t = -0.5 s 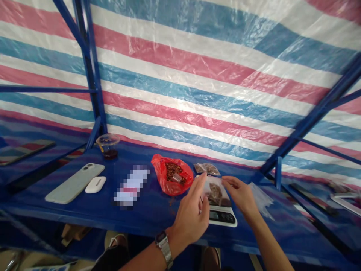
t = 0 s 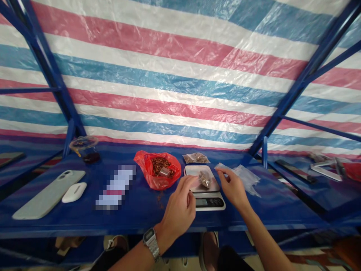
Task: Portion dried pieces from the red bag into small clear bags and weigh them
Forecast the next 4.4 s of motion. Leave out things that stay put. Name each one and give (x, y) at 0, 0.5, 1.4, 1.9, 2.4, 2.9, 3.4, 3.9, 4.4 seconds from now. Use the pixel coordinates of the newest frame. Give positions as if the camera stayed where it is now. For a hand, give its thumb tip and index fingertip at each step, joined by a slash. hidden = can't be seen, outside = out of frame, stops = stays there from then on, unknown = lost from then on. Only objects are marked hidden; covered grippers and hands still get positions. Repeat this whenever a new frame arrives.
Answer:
small clear bag of dried pieces: (205, 180) (205, 180) (183, 173) (167, 166) (166, 168) (166, 169) (174, 166) (192, 177) (202, 174)
left hand: (189, 193)/(200, 178) (189, 192)/(200, 180) (186, 176)/(184, 169) (165, 164)/(172, 167) (168, 165)/(173, 168) (166, 164)/(173, 168) (174, 172)/(172, 159) (186, 182)/(186, 166) (188, 179)/(188, 164)
right hand: (219, 171)/(216, 170) (214, 168)/(210, 166) (186, 164)/(184, 162) (164, 156)/(162, 151) (163, 158)/(160, 155) (163, 158)/(161, 157) (179, 162)/(181, 158) (200, 167)/(199, 163) (210, 166)/(209, 163)

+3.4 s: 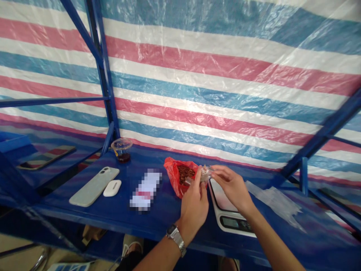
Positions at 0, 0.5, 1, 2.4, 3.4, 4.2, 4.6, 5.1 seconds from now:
small clear bag of dried pieces: (204, 176) (223, 191) (232, 189) (227, 196) (172, 182) (183, 184) stops
small clear scoop cup: (188, 181) (188, 181) (188, 181) (188, 181) (188, 180) (191, 178) (195, 178) (191, 173)
left hand: (204, 182)/(200, 168) (217, 196)/(215, 178) (219, 193)/(217, 176) (205, 194)/(213, 187) (178, 179)/(178, 180) (187, 184)/(188, 181) (190, 185)/(191, 181) (187, 181)/(188, 181)
right hand: (210, 174)/(209, 169) (233, 182)/(229, 178) (242, 182)/(239, 179) (243, 188)/(238, 186) (189, 180)/(188, 178) (193, 181)/(187, 174) (198, 182)/(190, 176) (195, 177)/(191, 170)

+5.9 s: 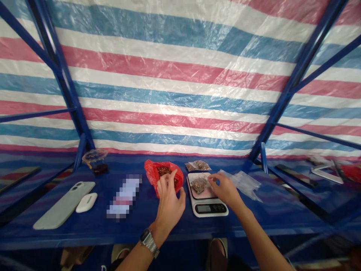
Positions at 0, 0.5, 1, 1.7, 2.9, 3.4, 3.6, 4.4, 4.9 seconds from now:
small clear bag of dried pieces: (199, 184) (201, 184) (201, 184) (188, 190) (189, 191) (187, 194) (188, 196) (198, 166) (198, 166)
left hand: (180, 187)/(177, 170) (179, 189)/(182, 178) (181, 191)/(185, 183) (187, 182)/(191, 182) (187, 183)/(189, 184) (187, 184)/(188, 187) (186, 186)/(189, 188) (171, 187)/(173, 179) (170, 188)/(172, 182)
right hand: (211, 179)/(209, 179) (222, 176)/(218, 177) (212, 176)/(209, 176) (194, 183)/(192, 178) (193, 182)/(191, 173) (188, 184)/(186, 173) (188, 184)/(188, 175) (217, 159)/(213, 156) (221, 172)/(218, 167)

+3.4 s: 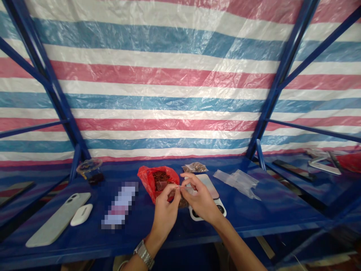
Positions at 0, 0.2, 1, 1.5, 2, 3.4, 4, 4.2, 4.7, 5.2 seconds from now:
small clear bag of dried pieces: (183, 198) (184, 201) (194, 167) stops
small clear zip bag: hidden hidden hidden hidden (218, 177) (195, 192) (187, 200) (177, 206) (164, 200) (148, 195)
left hand: (182, 188)/(184, 191) (181, 190)/(184, 191) (167, 192)/(169, 184) (166, 193)/(168, 187) (164, 198)/(167, 191) (166, 199)/(169, 190) (169, 197)/(171, 189) (179, 194)/(180, 183) (166, 193)/(167, 189) (154, 189)/(150, 186)
right hand: (182, 188)/(181, 177) (183, 188)/(182, 179) (213, 160)/(209, 157) (218, 172)/(215, 168) (218, 172)/(213, 173) (205, 184)/(203, 186) (196, 189)/(191, 190) (187, 193)/(181, 195) (184, 200)/(175, 192) (164, 186)/(160, 185)

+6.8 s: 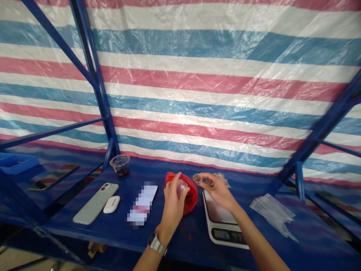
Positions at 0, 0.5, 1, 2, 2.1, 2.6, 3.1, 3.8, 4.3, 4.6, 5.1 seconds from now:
small clear zip bag: (182, 188) (194, 185) (186, 190) (171, 197) (169, 196) (171, 198) (174, 200) (170, 198) stops
small clear scoop cup: (198, 178) (200, 182) (189, 186) (180, 194) (180, 193) (181, 189) (179, 196) (185, 191) (184, 184) (178, 184) (181, 184)
left hand: (185, 188)/(180, 176) (198, 189)/(194, 169) (194, 190)/(192, 184) (173, 197)/(174, 197) (172, 197)/(173, 197) (174, 198)/(176, 192) (175, 201)/(177, 193) (173, 198)/(174, 197) (168, 199)/(170, 198) (169, 200)/(170, 199) (171, 198)/(172, 197)
right hand: (199, 182)/(195, 177) (200, 184)/(196, 180) (195, 187)/(184, 182) (186, 197)/(177, 194) (184, 197)/(176, 194) (185, 192)/(181, 187) (183, 196)/(176, 194) (190, 194)/(182, 190) (189, 192)/(184, 183) (184, 186)/(179, 180) (186, 188)/(180, 183)

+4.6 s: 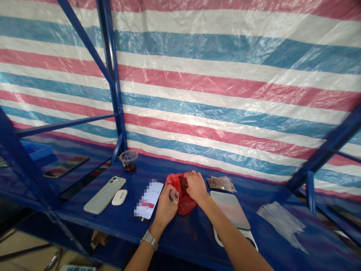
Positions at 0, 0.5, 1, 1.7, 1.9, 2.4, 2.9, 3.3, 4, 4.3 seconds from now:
small clear scoop cup: (184, 183) (188, 183) (183, 190) (190, 183) (190, 185) (189, 191) stops
left hand: (175, 197)/(176, 197) (176, 196)/(178, 195) (182, 195)/(180, 191) (179, 192)/(178, 193) (177, 192)/(177, 192) (174, 192)/(176, 194) (182, 195)/(180, 200) (178, 192)/(176, 195) (180, 191)/(178, 195) (184, 195)/(180, 199)
right hand: (190, 186)/(185, 179) (191, 187)/(186, 182) (187, 192)/(179, 190) (192, 186)/(188, 182) (194, 187)/(189, 180) (200, 194)/(190, 189) (197, 197)/(188, 192) (195, 199)/(187, 194) (194, 198)/(186, 192) (195, 196)/(189, 191)

